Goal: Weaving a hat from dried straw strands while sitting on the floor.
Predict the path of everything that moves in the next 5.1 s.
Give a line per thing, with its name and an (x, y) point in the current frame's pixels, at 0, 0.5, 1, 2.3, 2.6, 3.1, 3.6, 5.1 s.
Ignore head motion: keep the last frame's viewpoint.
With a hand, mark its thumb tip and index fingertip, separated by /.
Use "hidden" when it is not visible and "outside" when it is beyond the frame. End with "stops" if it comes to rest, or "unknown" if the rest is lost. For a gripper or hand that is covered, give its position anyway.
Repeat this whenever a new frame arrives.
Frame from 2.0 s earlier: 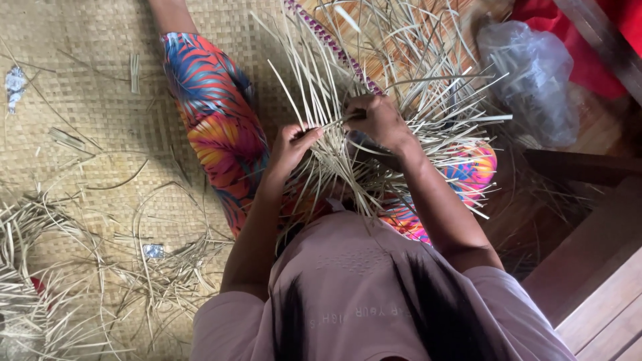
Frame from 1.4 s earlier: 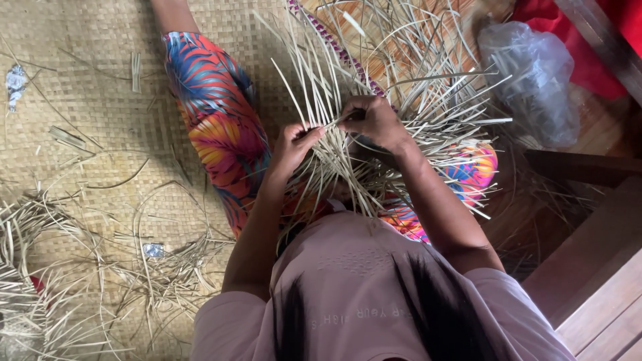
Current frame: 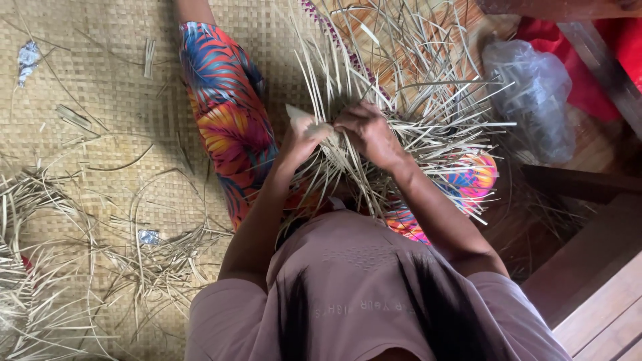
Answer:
left hand: (334, 130)/(324, 140) (327, 131)/(318, 136) (317, 132)/(315, 129) (317, 132)/(315, 128) (319, 136)/(316, 131) (319, 129)/(322, 130) (322, 132)/(321, 127) (324, 127)/(321, 126)
right hand: (339, 127)/(335, 126) (335, 132)/(333, 124) (331, 132)/(327, 131) (325, 129)/(325, 122) (324, 133)/(327, 127) (331, 137)/(329, 133) (323, 123)/(329, 115) (330, 130)/(332, 122)

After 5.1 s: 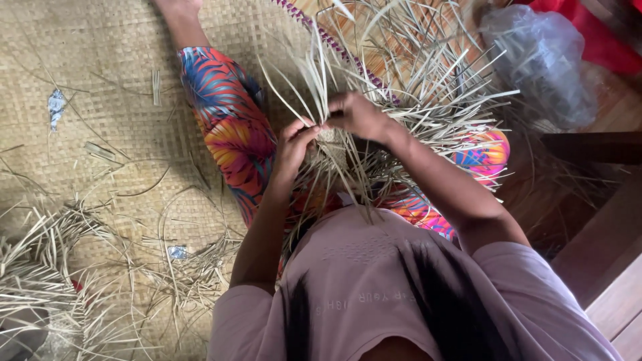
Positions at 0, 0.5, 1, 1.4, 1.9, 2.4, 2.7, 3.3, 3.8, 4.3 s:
right hand: (323, 131)/(324, 123) (333, 124)/(330, 123) (323, 124)/(328, 116) (328, 130)/(325, 125) (323, 109)/(329, 109) (328, 120)/(330, 112) (326, 123)/(327, 116) (338, 118)/(332, 119) (326, 110)/(332, 109) (329, 118)/(331, 114)

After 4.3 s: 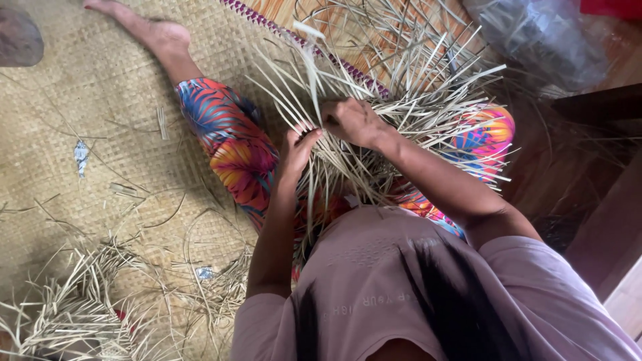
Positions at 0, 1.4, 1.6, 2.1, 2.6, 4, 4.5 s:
partly woven straw hat: (357, 146) (366, 140) (371, 135) (402, 118) (410, 109) (406, 102) (397, 81)
left hand: (325, 131)/(323, 133) (316, 124)/(314, 119) (318, 125)/(312, 118) (356, 90)/(347, 86) (359, 93)/(357, 90) (362, 89)/(352, 91) (356, 76)/(350, 78)
right hand: (326, 125)/(328, 121) (487, 141)/(481, 134) (536, 48)/(531, 49) (571, 5)/(561, 22) (387, 93)/(369, 89) outside outside

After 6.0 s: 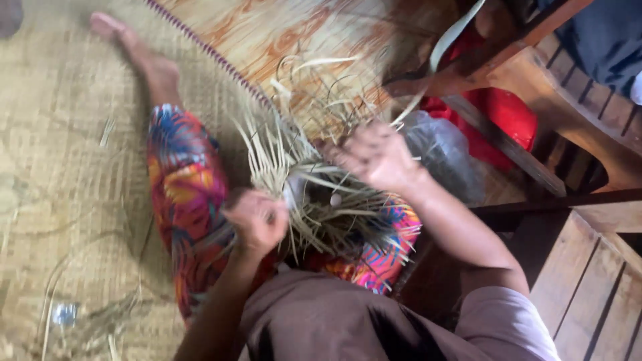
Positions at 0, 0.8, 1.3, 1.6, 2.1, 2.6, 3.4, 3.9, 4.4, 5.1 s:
long straw strand: (437, 55) (289, 164) (299, 136) (220, 89) (278, 172) (358, 154) (389, 148) (318, 144) (252, 169) (212, 123)
left hand: (278, 195)/(273, 192) (262, 178)/(259, 181) (147, 190)/(151, 185) (76, 174)/(69, 162) (230, 168)/(244, 161) (106, 154)/(103, 143) (336, 200)/(343, 205) (226, 192)/(232, 193) (235, 175)/(237, 173) (151, 90)/(94, 48)
right hand: (344, 145)/(329, 140) (328, 156)/(320, 157) (450, 93)/(443, 95) (544, 94)/(535, 89) (316, 174)/(309, 174) (532, 202)/(554, 192) (427, 126)/(417, 112) (465, 119)/(447, 116) (273, 167)/(267, 169) (449, 92)/(442, 88)

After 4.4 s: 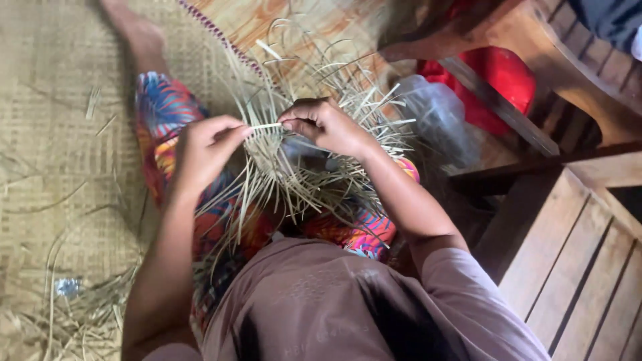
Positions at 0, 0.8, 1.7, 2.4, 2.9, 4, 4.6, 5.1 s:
partly woven straw hat: (296, 158) (296, 158) (296, 158) (296, 158) (296, 158) (293, 172) (286, 175) (284, 177)
long straw strand: (266, 126) (220, 87) outside outside (386, 38) (248, 159) (228, 169) (223, 172)
left hand: (247, 133)/(250, 132) (151, 56)/(93, 6) outside (413, 43)/(427, 49) (192, 107)/(201, 112) (242, 171)/(251, 165) (214, 177)/(220, 178) (210, 182)/(215, 184)
right hand: (287, 125)/(281, 127) (460, 58)/(454, 54) (414, 83)/outside outside (517, 30)/(522, 47) (249, 161)/(251, 159) (244, 162)/(248, 162) (239, 166)/(242, 164)

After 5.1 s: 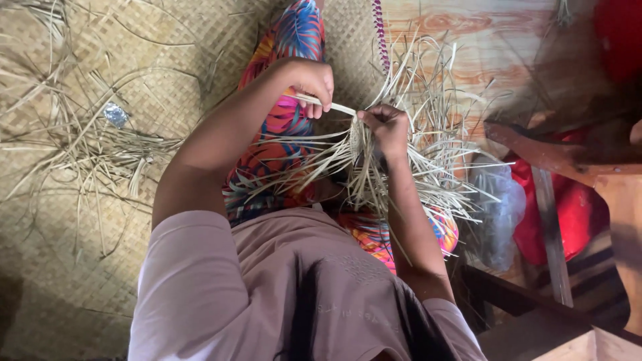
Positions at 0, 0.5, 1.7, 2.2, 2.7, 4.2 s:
long straw strand: (341, 108) (340, 106) (327, 106) (353, 109) (352, 111) hidden
left hand: (323, 108)/(323, 112) (317, 103)/(318, 108) (289, 101)/(291, 104) (343, 113)/(349, 102) (340, 106)/(351, 91) (354, 115)/(357, 111)
right hand: (360, 115)/(364, 115) (364, 116)/(364, 113) (363, 118)/(363, 111) (363, 118)/(362, 117) (361, 118)/(360, 118) (409, 115)/(405, 116)

